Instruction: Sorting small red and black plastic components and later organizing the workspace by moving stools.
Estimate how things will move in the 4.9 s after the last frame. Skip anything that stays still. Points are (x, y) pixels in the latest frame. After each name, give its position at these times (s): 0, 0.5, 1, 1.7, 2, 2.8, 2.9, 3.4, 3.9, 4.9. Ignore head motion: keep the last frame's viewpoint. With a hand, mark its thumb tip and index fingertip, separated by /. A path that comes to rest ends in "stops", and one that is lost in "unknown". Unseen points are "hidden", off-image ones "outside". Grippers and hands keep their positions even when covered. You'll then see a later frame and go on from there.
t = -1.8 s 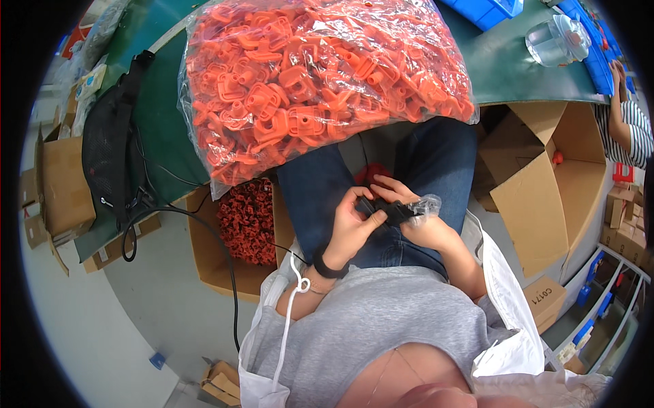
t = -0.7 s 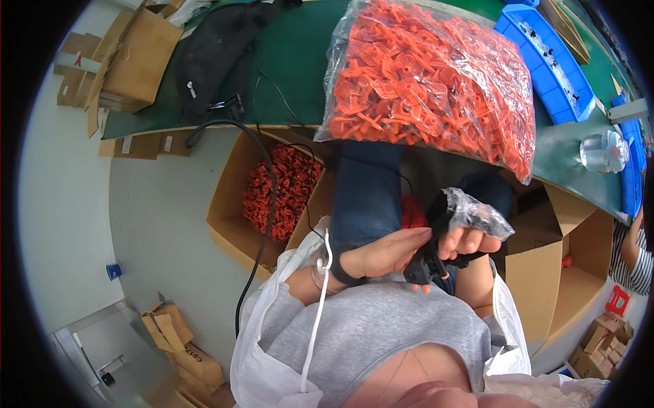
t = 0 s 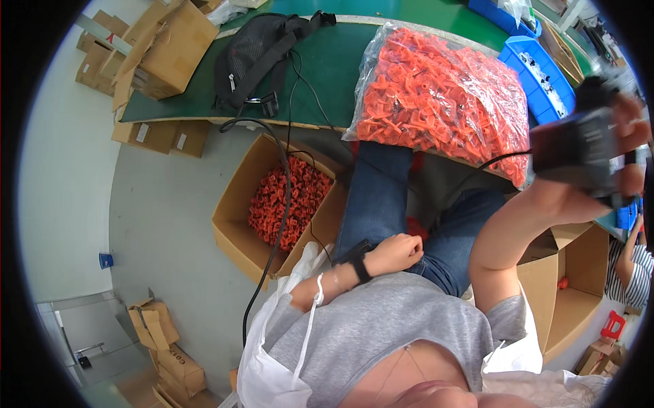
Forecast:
black strap camera with plastic wrap: (582, 143) (329, 88) (460, 49) (459, 55) stops
black strap camera: (358, 263) (402, 267) (439, 269) (430, 235) (432, 228) (473, 241) (495, 243) (587, 294) (541, 242) (481, 215)
left hand: (423, 252)/(419, 250) (482, 270)/(485, 273) (475, 289)/(475, 290) (459, 219)/(461, 217) (458, 212)/(460, 211) (478, 247)/(486, 228) (478, 258)/(496, 234) (346, 172)/(337, 153) (324, 159)/(331, 154) (475, 218)/(472, 201)
right hand: (630, 192)/(632, 124) (367, 50)/(331, 47) (483, 42)/(473, 33) (441, 240)/(457, 238) (428, 238)/(438, 235) (484, 239)/(484, 235) (509, 238)/(506, 229) (597, 297)/(596, 297) (553, 243)/(560, 227) (505, 212)/(503, 216)

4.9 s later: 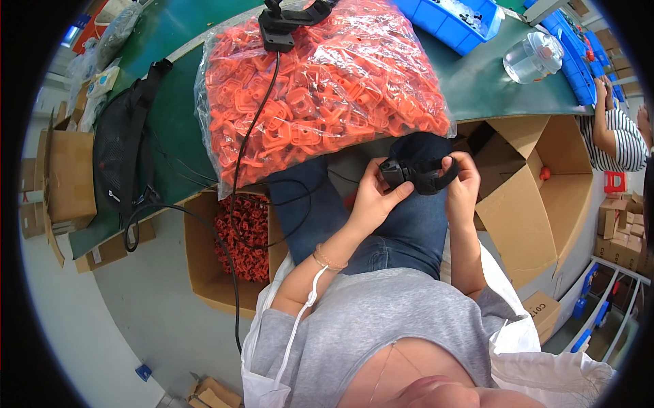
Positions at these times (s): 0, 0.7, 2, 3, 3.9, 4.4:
black strap camera with plastic wrap: (288, 22) (288, 22) (288, 22) (288, 18) (242, 203) (246, 233)
black strap camera: (417, 175) (425, 184) (438, 230) (450, 132) hidden hidden
left hand: (410, 185)/(400, 165) (413, 195)/(415, 184) (436, 237)/(427, 228) (326, 147)/(336, 135) (201, 215)/(232, 122) (193, 248)/(194, 142)
right hand: (444, 159)/(444, 162) (440, 173)/(449, 131) (460, 120)/(454, 124) (315, 10)/outside (276, 227)/(279, 211) (277, 260)/(277, 245)

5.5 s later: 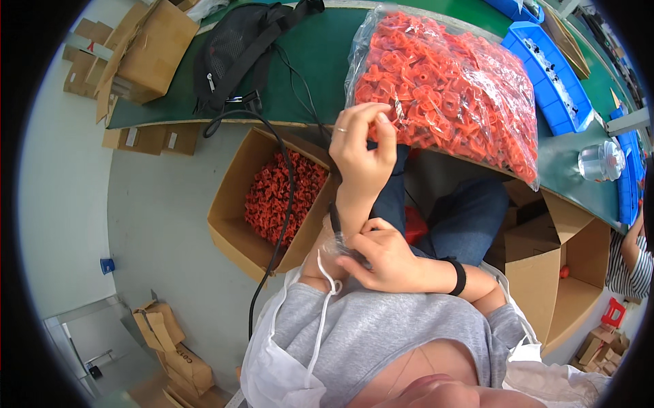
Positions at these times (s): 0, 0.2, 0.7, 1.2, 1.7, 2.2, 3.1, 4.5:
black strap camera with plastic wrap: (340, 237) (351, 223) (335, 227) (346, 226) (344, 238) (341, 242) (343, 245) (321, 225)
left hand: (380, 115)/(382, 108) (435, 144)/(440, 139) (320, 87)/(338, 82) (318, 89)/(329, 84) (361, 97)/(362, 92) (327, 94)/(338, 89) (332, 89)/(349, 86) (388, 92)/(388, 88)
right hand: (346, 259)/(352, 251) (327, 252)/(329, 248) (384, 246)/(386, 214) (358, 225)/(348, 203) (353, 245)/(357, 224) (353, 249)/(352, 228) (353, 253)/(352, 231) (333, 264)/(340, 227)

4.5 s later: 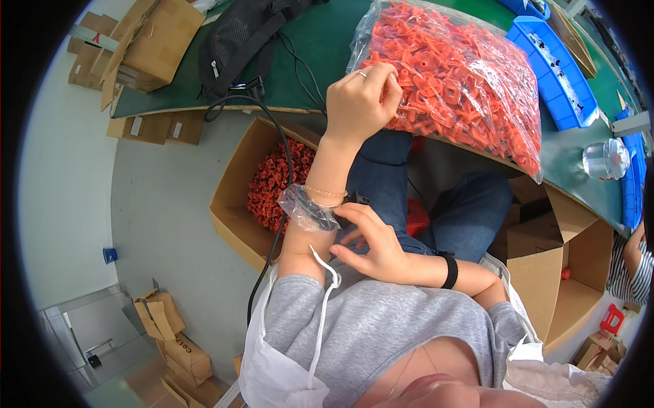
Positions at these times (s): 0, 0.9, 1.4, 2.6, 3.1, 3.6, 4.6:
black strap camera with plastic wrap: (322, 211) (321, 226) (329, 222) (313, 233) hidden hidden hidden
left hand: (392, 78)/(392, 75) (388, 74)/(391, 70) (357, 68)/(369, 63) (339, 101)/(344, 96) (365, 5)/(379, 8) (426, 20)/(435, 26) (500, 123)/(505, 99)
right hand: (332, 249)/(341, 213) (332, 247)/(332, 239) (340, 238)/(338, 225) (343, 238)/(345, 192) (619, 91)/(608, 76) (504, 49)/(504, 49) (516, 117)/(520, 113)

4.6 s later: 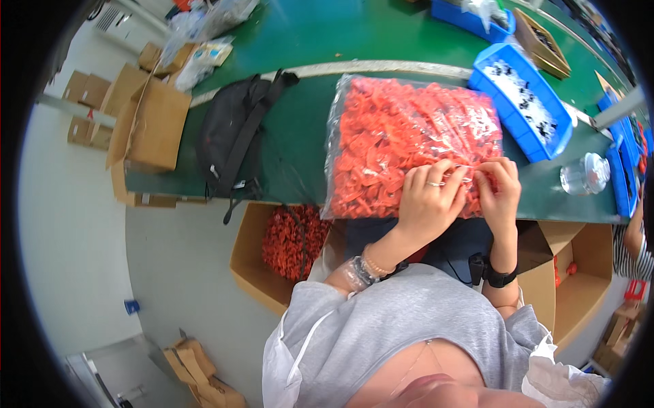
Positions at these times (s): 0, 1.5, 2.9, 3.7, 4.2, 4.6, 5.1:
left hand: (462, 188)/(464, 167) (443, 159)/(439, 152) (462, 221)/(461, 206) (474, 237)/(476, 234) (434, 192)/(415, 197) (434, 160)/(421, 173) (438, 161)/(425, 173)
right hand: (480, 172)/(483, 169) (474, 177)/(479, 175) (479, 206)/(479, 195) (498, 157)/(505, 153) (483, 131)/(491, 124) (474, 137)/(480, 130) (476, 155)/(481, 135)

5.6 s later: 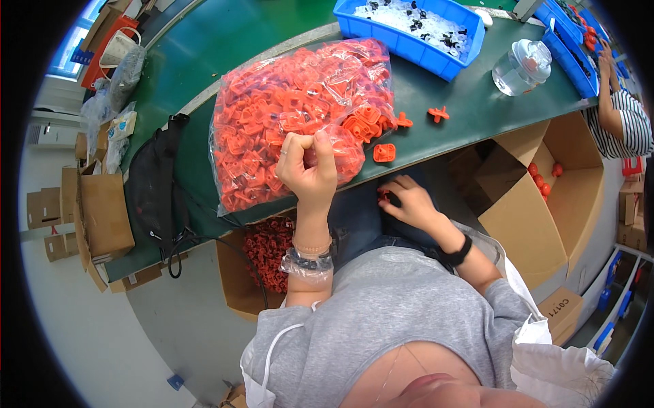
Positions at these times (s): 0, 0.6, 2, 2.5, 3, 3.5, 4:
clear bag of red plastic parts: (298, 120) (297, 112) (283, 90) (276, 100) (289, 86) stops
left hand: (320, 131)/(316, 151) (307, 109)/(306, 127) (274, 72)/(276, 91) (318, 115)/(293, 95) (324, 163)/(310, 149) (302, 165)/(292, 154) (292, 159)/(283, 151)
right hand: (386, 204)/(388, 189) (385, 213)/(382, 205) (348, 110)/(357, 87) (364, 83)/(366, 74) (470, 170)/(459, 167) (470, 178)/(463, 178) (439, 209)/(436, 210)

